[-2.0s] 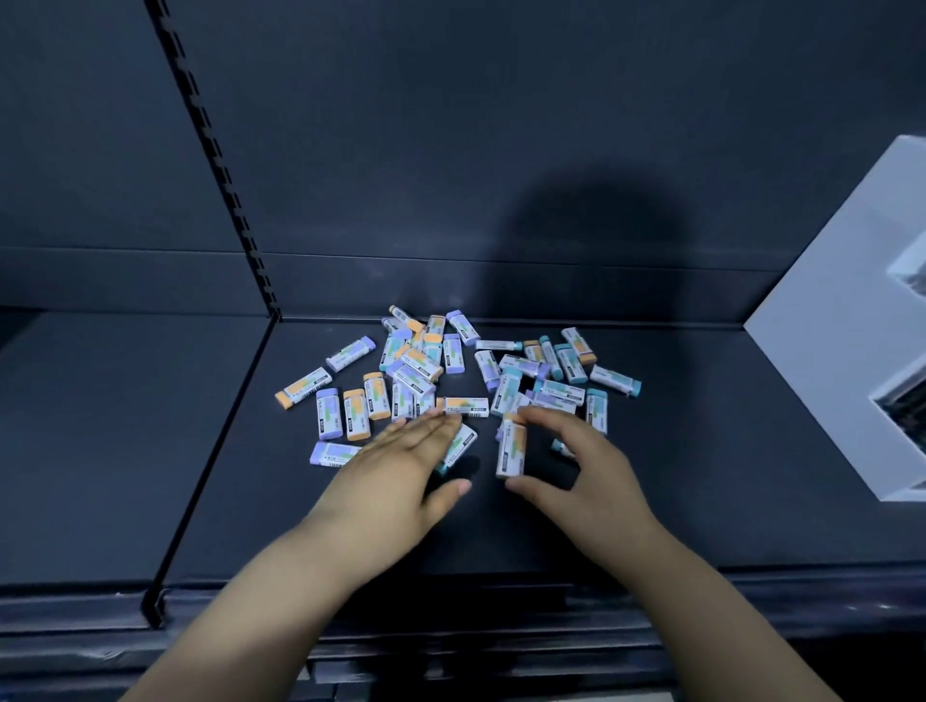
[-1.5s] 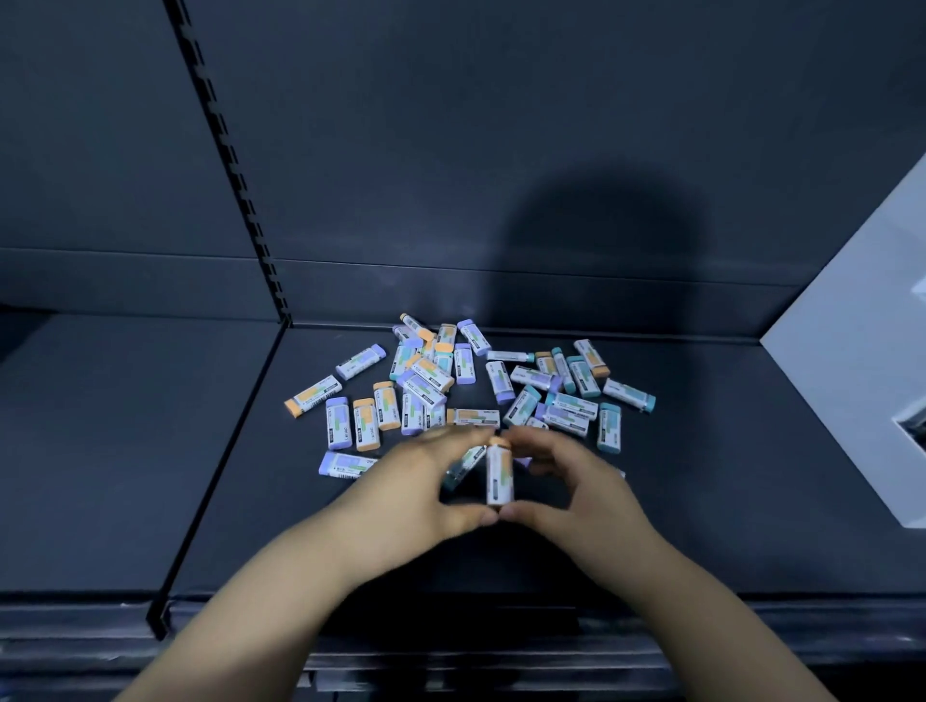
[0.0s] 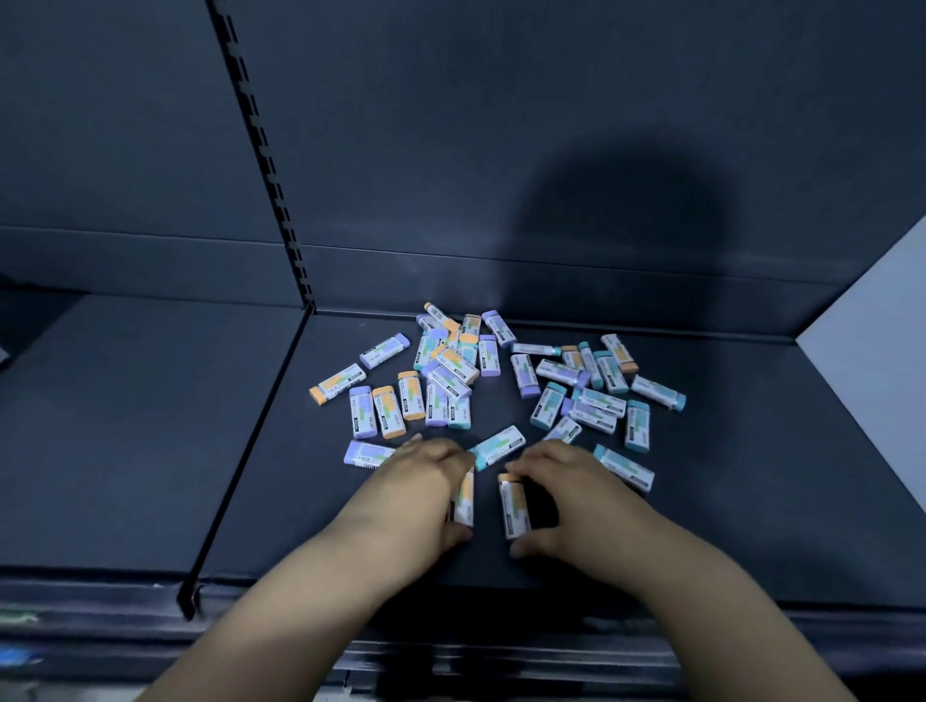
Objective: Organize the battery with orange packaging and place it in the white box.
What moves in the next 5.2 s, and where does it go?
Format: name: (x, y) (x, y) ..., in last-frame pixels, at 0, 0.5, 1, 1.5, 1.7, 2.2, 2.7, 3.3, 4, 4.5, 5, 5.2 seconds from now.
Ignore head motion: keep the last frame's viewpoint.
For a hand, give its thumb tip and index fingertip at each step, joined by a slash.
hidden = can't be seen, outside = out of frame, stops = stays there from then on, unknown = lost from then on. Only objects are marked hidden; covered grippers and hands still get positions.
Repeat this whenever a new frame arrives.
orange-and-white battery pack: (463, 498) (475, 499) (280, 502) (71, 475) (15, 451) outside outside hidden hidden outside stops
orange-and-white battery pack: (514, 505) (506, 489) (301, 494) (82, 473) (31, 440) outside outside outside stops
left hand: (486, 508)/(496, 430) (494, 523)/(491, 445) (282, 573)/(293, 460) (62, 517)/(107, 433) (14, 488)/(52, 407) outside outside outside outside outside (161, 442)/(188, 404) (207, 475)/(233, 437)
right hand: (498, 543)/(495, 458) (492, 516)/(482, 447) (266, 535)/(282, 434) (41, 523)/(54, 425) outside/(19, 394) outside outside outside outside outside (180, 484)/(225, 430) (250, 506)/(284, 461)

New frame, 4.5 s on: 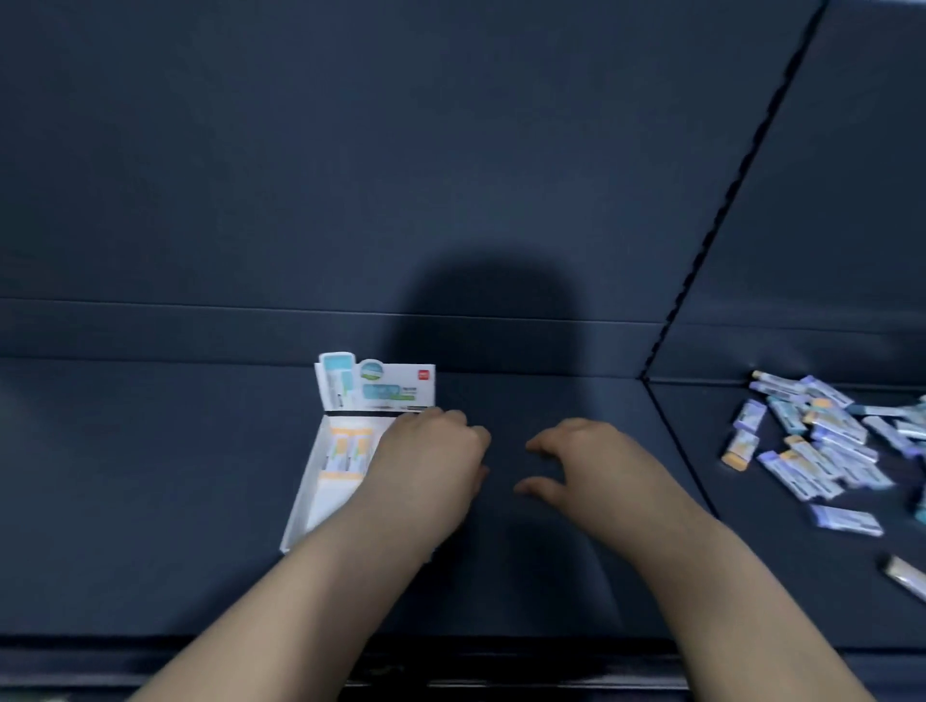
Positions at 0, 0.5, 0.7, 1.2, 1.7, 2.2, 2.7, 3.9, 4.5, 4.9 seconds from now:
orange-and-white battery pack: (907, 578) (910, 577) (911, 577) (914, 577) (866, 531) (883, 520) (868, 543) (814, 527) (845, 533) (793, 512)
orange-and-white battery pack: (805, 472) (805, 472) (805, 472) (805, 472) (805, 472) (805, 472) (805, 472) (874, 526) (863, 529) (815, 508)
left hand: (496, 446)/(485, 426) (739, 511)/(714, 475) (774, 542)/(747, 504) (772, 529)/(750, 501) (846, 538)/(825, 484) (896, 544)/(861, 469) (917, 565)/(828, 483) (847, 551)/(778, 473) (876, 563)/(818, 482) (818, 540)/(774, 455)
right hand: (505, 475)/(514, 425) (776, 551)/(755, 498) (833, 571)/(811, 526) (910, 585)/(925, 573) (859, 519)/(870, 507) (911, 544)/(892, 494) (899, 534)/(861, 503) (881, 554)/(839, 487) (876, 561)/(817, 487) (825, 546)/(780, 471)

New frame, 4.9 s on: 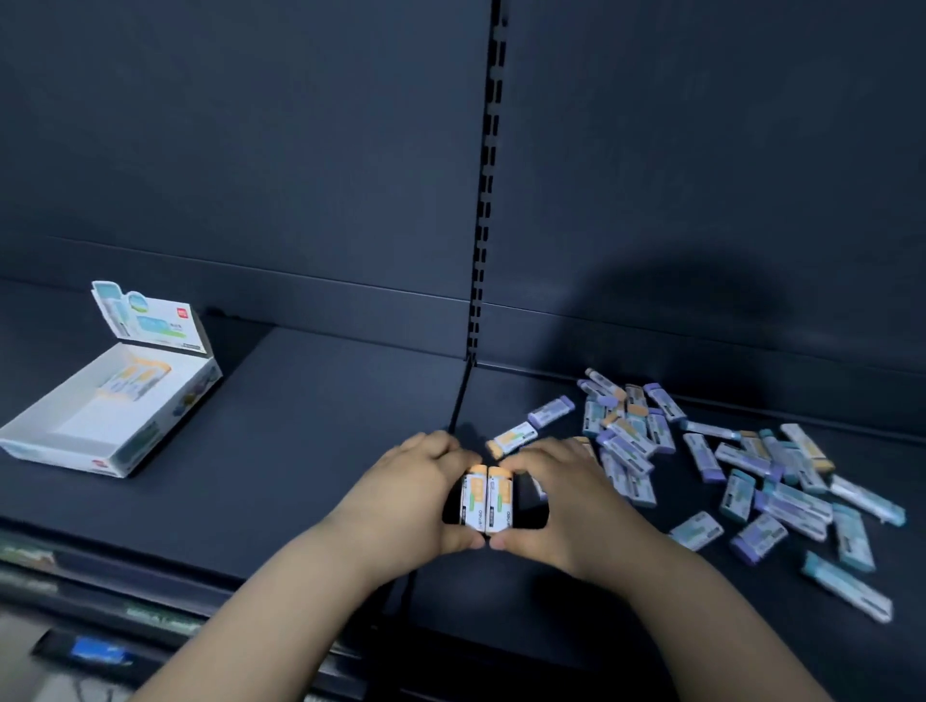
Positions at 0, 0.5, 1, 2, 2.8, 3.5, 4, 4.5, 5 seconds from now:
orange-and-white battery pack: (473, 498) (292, 455) (253, 442) (143, 379) (160, 382) stops
orange-and-white battery pack: (499, 499) (313, 453) (273, 445) (155, 380) (172, 388) stops
left hand: (493, 532)/(496, 442) (290, 494)/(317, 415) (244, 489)/(268, 409) (134, 396)/(170, 351) (150, 386)/(177, 364) (228, 403)/(255, 373) (443, 508)/(460, 455) (445, 506)/(463, 458) (498, 454)/(506, 416)
right hand: (485, 537)/(488, 458) (276, 483)/(314, 405) (234, 481)/(265, 397) (111, 381)/(154, 347) (155, 387)/(161, 353) (218, 416)/(253, 371) (455, 522)/(474, 467) (461, 529)/(480, 480) (566, 518)/(571, 473)

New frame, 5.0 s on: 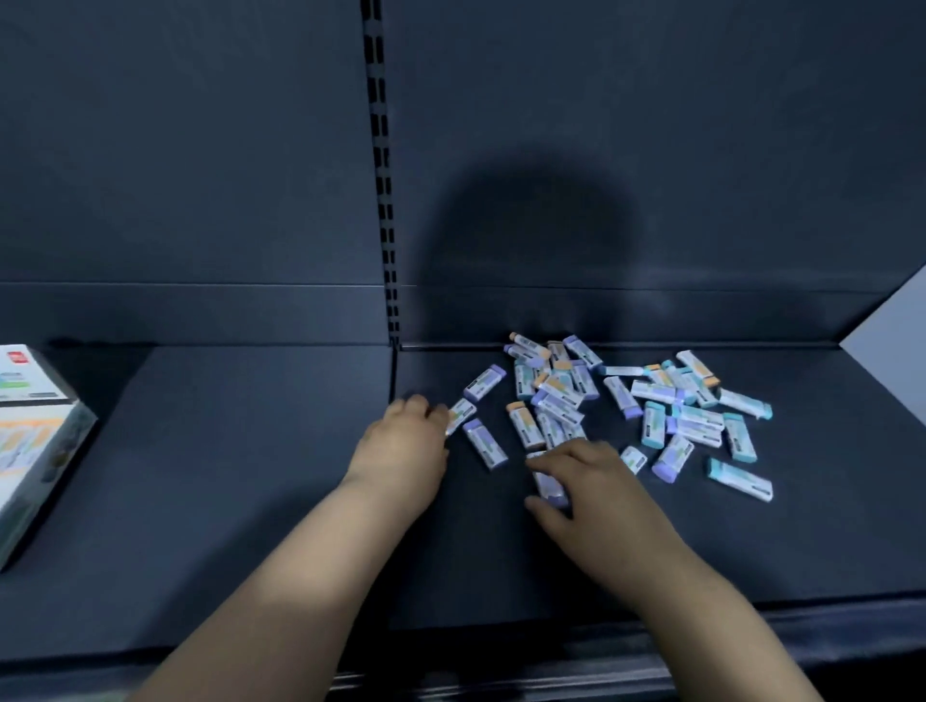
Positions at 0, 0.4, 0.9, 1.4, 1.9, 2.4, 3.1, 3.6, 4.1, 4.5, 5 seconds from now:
orange-and-white battery pack: (457, 417) (453, 424) (487, 496) (476, 492) (490, 502) (487, 491) (300, 515) (217, 493) (128, 502) outside outside
orange-and-white battery pack: (525, 426) (525, 426) (525, 428) (517, 458) (517, 501) (505, 483) (338, 512) (250, 491) (171, 490) outside outside
left hand: (444, 438)/(444, 397) (419, 434)/(437, 418) (505, 509)/(476, 446) (495, 517)/(474, 444) (511, 530)/(496, 447) (512, 509)/(489, 438) (324, 565)/(325, 478) (242, 561)/(245, 465) (175, 558)/(169, 462) outside outside
right hand: (521, 487)/(517, 443) (563, 420)/(548, 390) (523, 440)/(505, 402) (514, 483)/(494, 431) (511, 529)/(489, 457) (493, 501)/(478, 447) (319, 549)/(335, 466) (225, 522)/(238, 427) (149, 522)/(151, 429) outside outside

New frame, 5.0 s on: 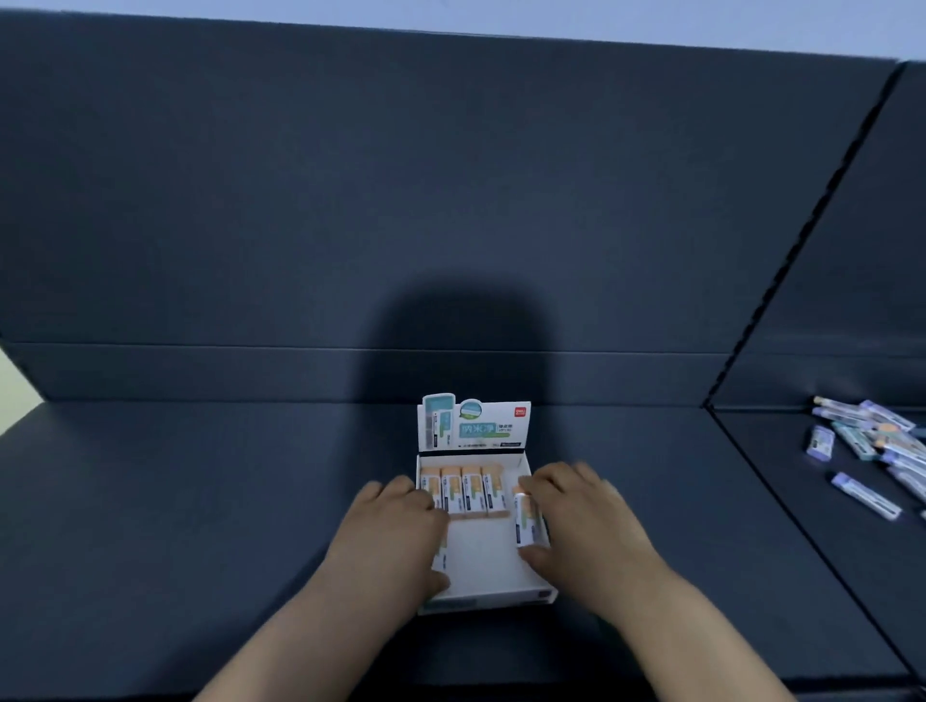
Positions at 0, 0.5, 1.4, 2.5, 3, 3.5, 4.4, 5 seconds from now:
orange-and-white battery pack: (440, 550) hidden hidden (403, 541) stops
orange-and-white battery pack: (525, 518) (511, 495) stops
orange-and-white battery pack: (903, 450) (903, 450) (903, 450) (903, 450) (903, 450) (903, 450) (905, 452) outside
left hand: (448, 558)/(447, 509) (425, 568)/(426, 523) (450, 544)/(437, 514) outside outside outside/(913, 492) outside outside
right hand: (514, 528)/(508, 462) (522, 494)/(510, 468) (516, 482)/(523, 462) outside outside outside outside/(904, 444) outside

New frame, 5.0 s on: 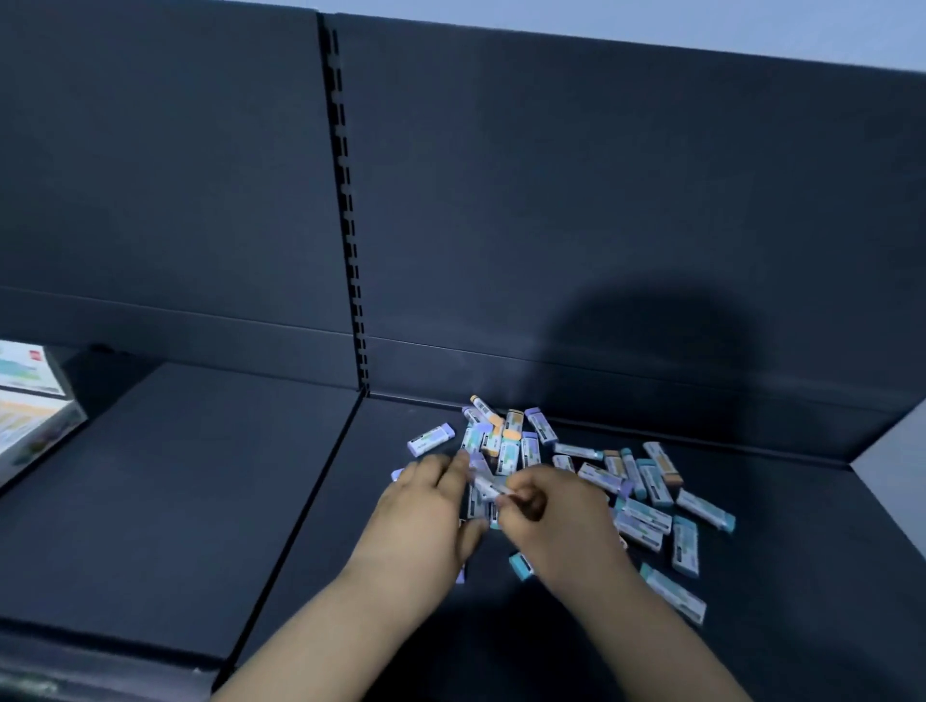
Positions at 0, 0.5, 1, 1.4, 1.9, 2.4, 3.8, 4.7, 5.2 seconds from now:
orange-and-white battery pack: (492, 488) (439, 518) (440, 541) (443, 541) (424, 545) (421, 544) (181, 530) (53, 519) outside
orange-and-white battery pack: (486, 411) (486, 411) (485, 411) (487, 411) (468, 523) (453, 539) (232, 534) (102, 517) outside
left hand: (488, 497)/(471, 423) (443, 523)/(451, 502) (424, 519)/(453, 505) (468, 552)/(433, 518) (436, 560)/(447, 507) (432, 576)/(430, 494) (175, 569)/(228, 498) (43, 565)/(108, 491) outside
right hand: (502, 499)/(500, 496) (431, 525)/(425, 511) (493, 417)/(491, 412) (499, 410)/(494, 390) (459, 543)/(472, 532) (447, 579)/(435, 484) (202, 558)/(219, 479) (59, 539)/(80, 460) outside

